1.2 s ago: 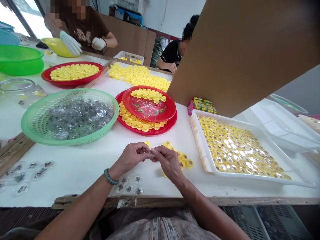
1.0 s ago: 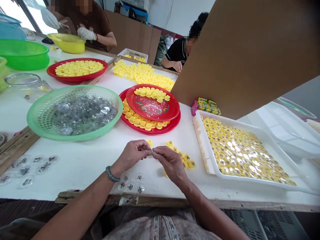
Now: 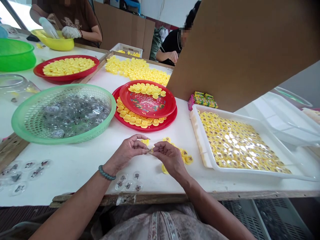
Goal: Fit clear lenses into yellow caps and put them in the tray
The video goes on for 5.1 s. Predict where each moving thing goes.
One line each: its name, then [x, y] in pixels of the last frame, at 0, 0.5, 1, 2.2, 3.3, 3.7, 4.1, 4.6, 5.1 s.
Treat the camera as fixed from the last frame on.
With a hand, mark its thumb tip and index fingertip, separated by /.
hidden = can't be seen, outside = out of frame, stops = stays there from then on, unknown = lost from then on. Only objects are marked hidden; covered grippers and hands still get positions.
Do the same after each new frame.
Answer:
yellow cap: [146, 141] [146, 141] [146, 141] [146, 141] [145, 143] [145, 150] stops
left hand: [149, 151]/[147, 139] [151, 151]/[150, 141] [151, 150]/[150, 145] [150, 150]/[149, 145] [147, 145]/[149, 141] [147, 152]/[149, 139] stops
right hand: [153, 152]/[155, 146] [154, 152]/[154, 149] [154, 150]/[154, 149] [153, 146]/[150, 143] [158, 154]/[158, 148] [150, 151]/[145, 147] [149, 151]/[143, 151] [147, 153]/[144, 151] [149, 152]/[145, 152]

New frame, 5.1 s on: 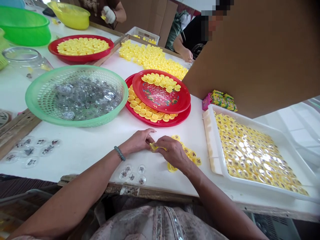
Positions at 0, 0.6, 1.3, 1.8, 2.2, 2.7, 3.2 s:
left hand: [154, 150]/[158, 133] [154, 149]/[159, 135] [159, 143]/[154, 139] [164, 146]/[156, 140] [167, 148]/[158, 140] [165, 145]/[157, 141] [165, 141]/[158, 139]
right hand: [157, 147]/[153, 147] [158, 156]/[152, 154] [157, 157]/[153, 151] [178, 168]/[183, 151] [185, 171]/[194, 152] [191, 168]/[194, 156] [210, 173]/[208, 160]

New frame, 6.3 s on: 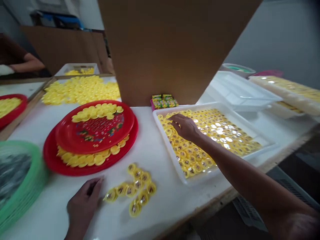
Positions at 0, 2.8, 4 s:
yellow cap with lens: [133, 169] [180, 120] hidden
right hand: [172, 125]/[167, 122] [178, 122]/[173, 117] [145, 170]/[137, 166]

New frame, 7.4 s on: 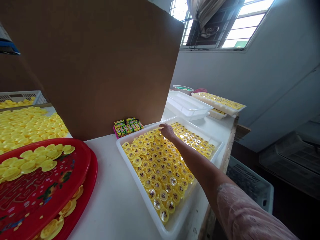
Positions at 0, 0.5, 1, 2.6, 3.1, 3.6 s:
right hand: [160, 129]/[159, 126] [157, 137]/[155, 133] [135, 170]/[129, 166] [148, 162]/[143, 156] [151, 154]/[147, 148] [123, 231]/[109, 229]

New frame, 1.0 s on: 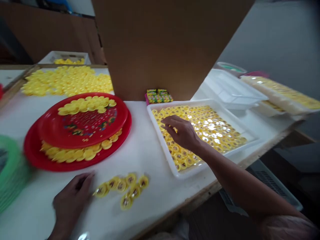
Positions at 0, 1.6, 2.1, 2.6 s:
right hand: [165, 127]/[160, 123] [171, 129]/[168, 124] [174, 125]/[173, 119] [151, 158]/[143, 153]

